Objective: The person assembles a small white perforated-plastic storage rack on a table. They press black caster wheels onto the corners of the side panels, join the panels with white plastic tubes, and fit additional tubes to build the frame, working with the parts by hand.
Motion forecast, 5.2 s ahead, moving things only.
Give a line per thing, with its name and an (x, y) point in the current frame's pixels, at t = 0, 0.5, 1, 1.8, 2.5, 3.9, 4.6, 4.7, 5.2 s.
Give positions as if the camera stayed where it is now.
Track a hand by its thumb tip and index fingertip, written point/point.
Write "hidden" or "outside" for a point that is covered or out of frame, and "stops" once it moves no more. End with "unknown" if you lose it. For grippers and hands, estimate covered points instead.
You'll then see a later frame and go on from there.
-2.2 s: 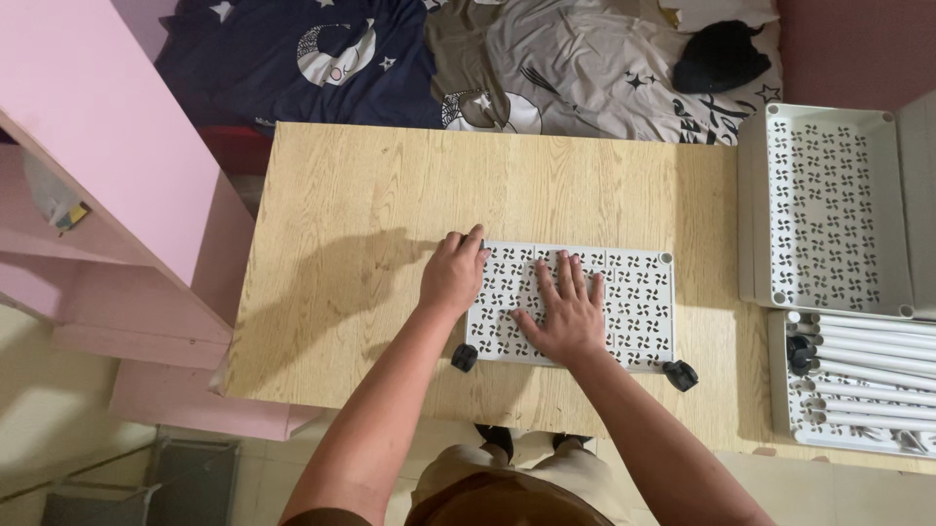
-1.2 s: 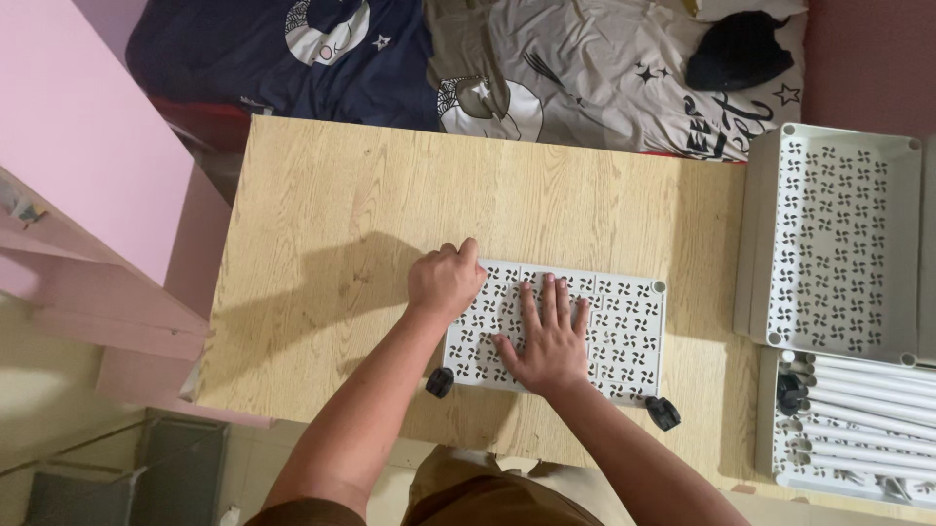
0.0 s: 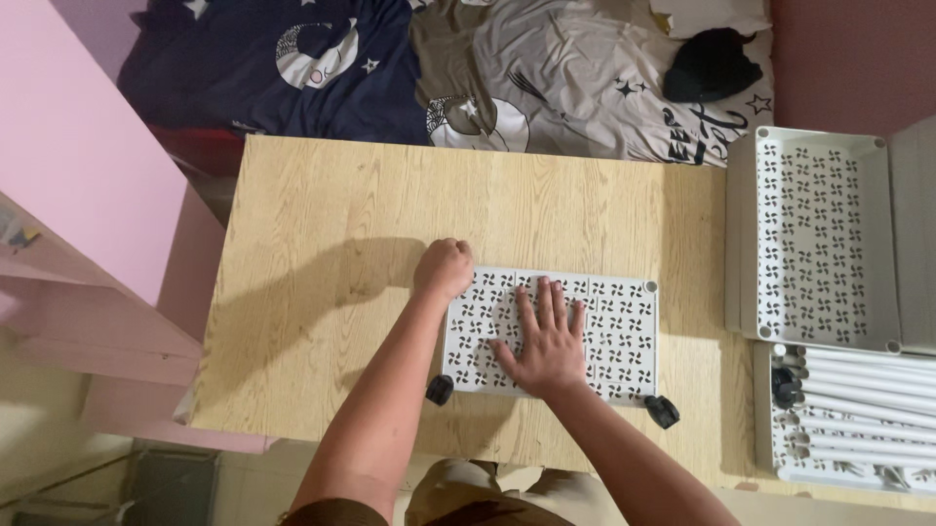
black caster wheel: (784, 386) (784, 386) (784, 386) (784, 386) hidden (772, 374) (685, 349) (669, 348) (646, 336)
left hand: (462, 240)/(458, 256) (465, 245)/(460, 262) (506, 293)/(482, 246) (529, 336)/(503, 294) (684, 362)/(685, 317) (742, 378)/(749, 366) (653, 347)/(665, 336) (633, 340)/(648, 329) (616, 329)/(630, 317)
right hand: (498, 343)/(526, 291) (496, 340)/(527, 287) (499, 334)/(529, 277) (538, 344)/(562, 294) (713, 368)/(712, 344) (748, 358)/(748, 340) (666, 344)/(650, 305) (669, 326)/(640, 308) (642, 335)/(641, 316)

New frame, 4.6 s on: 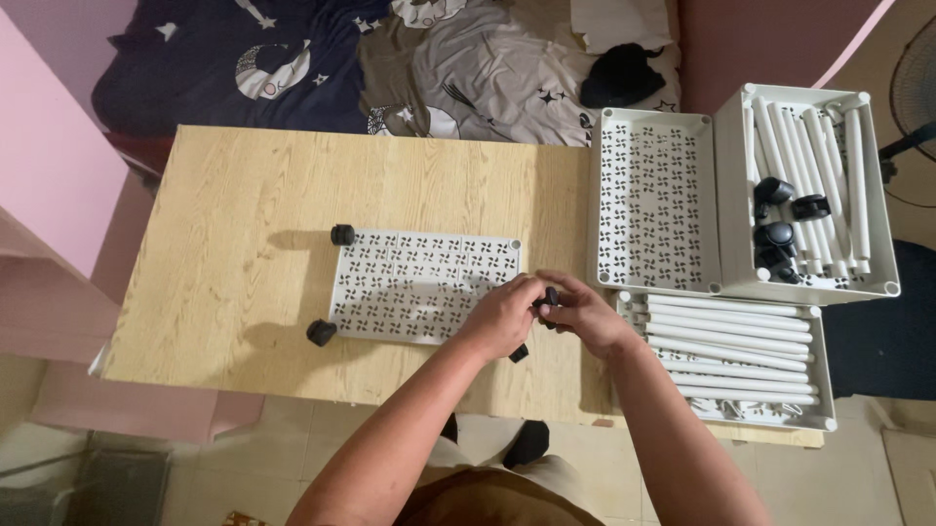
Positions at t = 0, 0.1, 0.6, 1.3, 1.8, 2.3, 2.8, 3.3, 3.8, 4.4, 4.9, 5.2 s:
black caster wheel: (547, 302) (535, 303) (523, 297) (544, 249) (530, 249) (525, 253) (523, 254) (521, 254) (534, 249) stops
left hand: (529, 306)/(538, 295) (515, 302)/(528, 292) (505, 296)/(517, 284) (508, 282)/(500, 246) (502, 285)/(494, 249) (505, 283)/(495, 246) (501, 286)/(494, 252) (502, 286)/(495, 252) (475, 284)/(474, 253) (458, 297)/(444, 261) (457, 296)/(443, 260) (445, 284)/(433, 247)
right hand: (547, 307)/(539, 276) (548, 290)/(530, 278) (534, 304)/(535, 288) (537, 262)/(551, 243) (525, 265)/(535, 244) (524, 266)/(528, 241) (524, 268)/(525, 248) (523, 270)/(522, 251) (487, 307)/(497, 266) (468, 305)/(483, 267) (466, 305)/(481, 266) (470, 297)/(479, 259)

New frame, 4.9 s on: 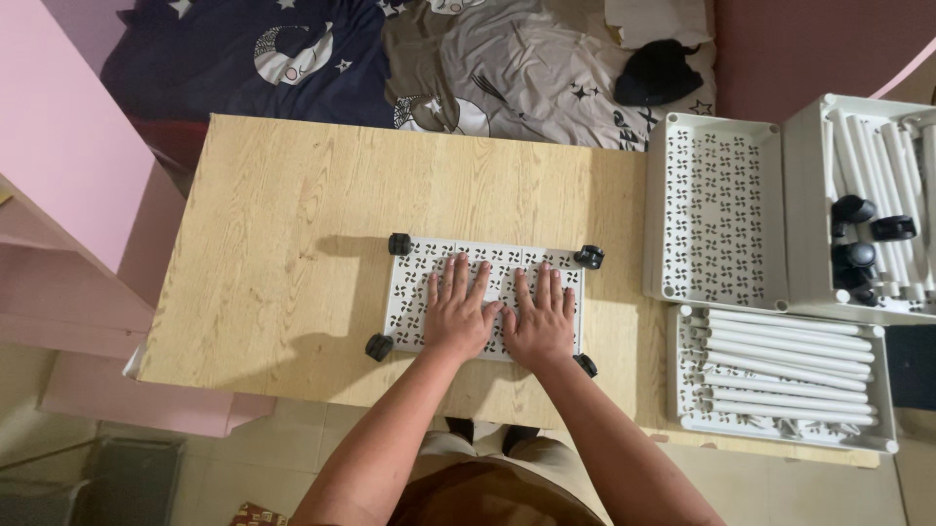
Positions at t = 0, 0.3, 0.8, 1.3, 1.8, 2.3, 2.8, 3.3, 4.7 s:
white perforated plastic tray: (484, 300) (484, 303) (492, 302) (499, 278) (502, 292) (507, 269) (503, 249) (501, 260) (512, 266)
black caster wheel: (399, 244) (399, 244) (400, 247) (397, 230) (378, 282) (375, 283) (397, 295) hidden hidden
black caster wheel: (589, 257) (589, 257) (594, 258) (627, 257) (628, 316) (632, 305) hidden hidden hidden
left hand: (499, 300)/(484, 262) (487, 287)/(475, 248) (489, 310)/(468, 229) (496, 278)/(483, 212) (483, 283)/(474, 251) (480, 257)/(475, 231) (470, 282)/(474, 278) (472, 308)/(476, 300) (495, 285)/(477, 236)
right hand: (508, 309)/(523, 269) (512, 301)/(521, 262) (522, 325)/(512, 237) (529, 304)/(535, 225) (524, 303)/(542, 256) (531, 279)/(547, 247) (537, 300)/(535, 287) (529, 325)/(529, 309) (575, 310)/(627, 270)

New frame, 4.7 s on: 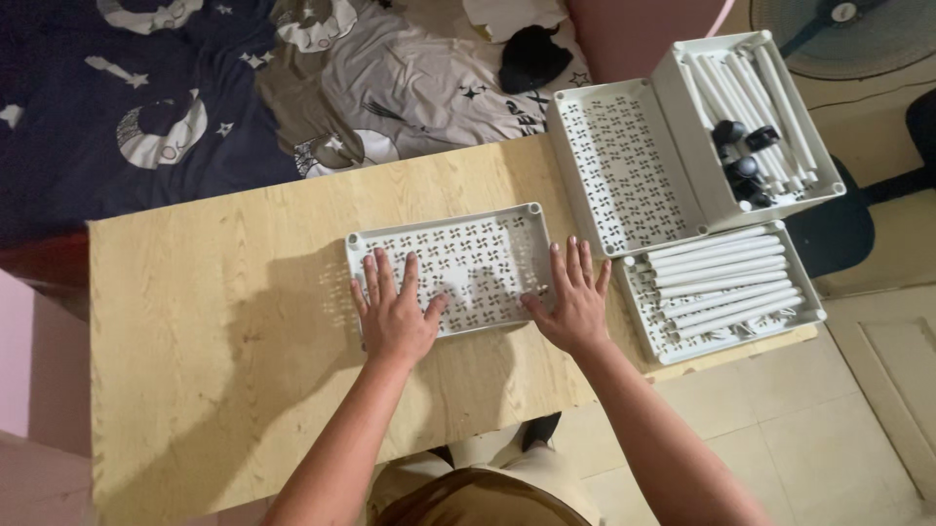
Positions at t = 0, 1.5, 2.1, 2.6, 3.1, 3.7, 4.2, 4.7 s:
white plastic tube: hidden (672, 278) (682, 274) (619, 273) (489, 285) (384, 258) (391, 252) (369, 234)
left hand: (444, 297)/(411, 256) (646, 291)/(650, 271) (654, 288)/(656, 282) (596, 287)/(599, 264) (477, 297)/(476, 287) (377, 264)/(374, 260) (379, 263)/(384, 253) (377, 236)/(372, 222)
right hand: (524, 295)/(557, 243) (706, 283)/(697, 269) (704, 280)/(703, 268) (646, 277)/(642, 262) (527, 288)/(528, 248) (495, 241)/(492, 201) (515, 230)/(508, 225) (530, 204)/(520, 198)

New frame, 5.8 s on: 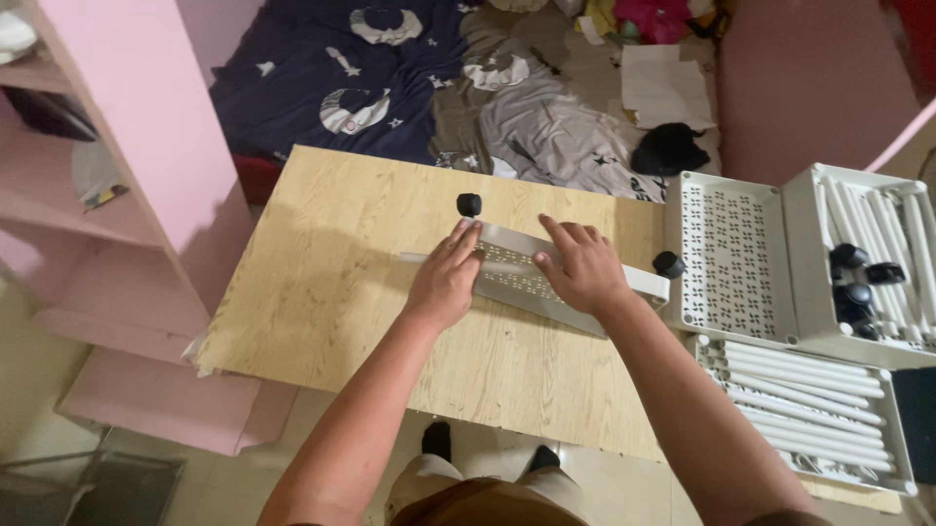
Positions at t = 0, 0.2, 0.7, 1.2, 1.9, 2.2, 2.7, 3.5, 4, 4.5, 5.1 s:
white perforated plastic tray: (548, 282) (555, 282) (539, 306) (588, 341) (593, 344) (593, 341) (583, 343) stops
white plastic tube: (471, 263) (452, 271) (427, 273) (507, 254) (500, 232) (500, 224) (491, 234) (484, 233) (486, 232) (487, 236) (491, 230)
left hand: (470, 263)/(477, 257) (455, 272)/(460, 266) (417, 295)/(415, 272) (495, 268)/(505, 243) (497, 240)/(512, 224) (505, 233)/(516, 217) (500, 236)/(499, 242) (518, 236)/(484, 242) (515, 233)/(478, 252) (527, 236)/(480, 257) (536, 224)/(498, 248)
right hand: (541, 256)/(547, 217) (503, 251)/(494, 217) (513, 239)/(513, 208) (581, 263)/(613, 235) (579, 270)/(591, 235) (581, 269)/(590, 234) (572, 287)/(579, 238) (565, 294)/(572, 238) stops

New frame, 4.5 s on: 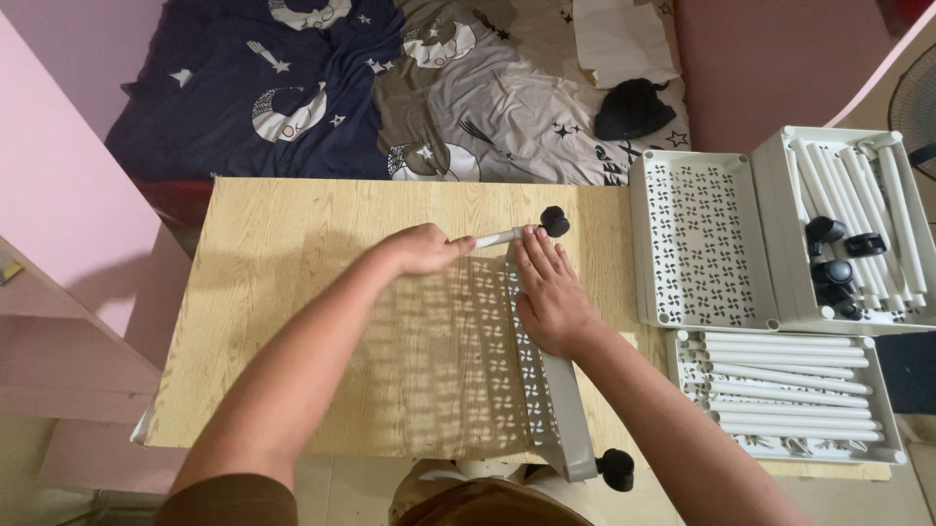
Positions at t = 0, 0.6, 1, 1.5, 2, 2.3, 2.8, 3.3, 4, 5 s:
white perforated plastic tray: (548, 361) (551, 359) (550, 360) (549, 362) (551, 362) (548, 362) (546, 364) (547, 359) (541, 327) (537, 294)
white plastic tube: (439, 248) (442, 241) (429, 251) (428, 257) (429, 253) (440, 250) (426, 260) (426, 251) (424, 236) (423, 201)
left hand: (482, 242)/(435, 271) (490, 227)/(453, 258) (489, 241)/(465, 250) (497, 244)/(475, 250) (498, 235)/(489, 240) (505, 248)/(480, 264) (485, 249)/(466, 256) (496, 238)/(472, 240) (492, 215)/(467, 241) (494, 218)/(494, 182)
right hand: (524, 296)/(523, 237) (531, 297)/(529, 235) (526, 303)/(518, 240) (527, 305)/(522, 242) (529, 306)/(525, 241) (528, 309)/(521, 243) (523, 307)/(516, 243) (524, 303)/(518, 239) (535, 361)/(552, 299) (551, 401)/(589, 342)

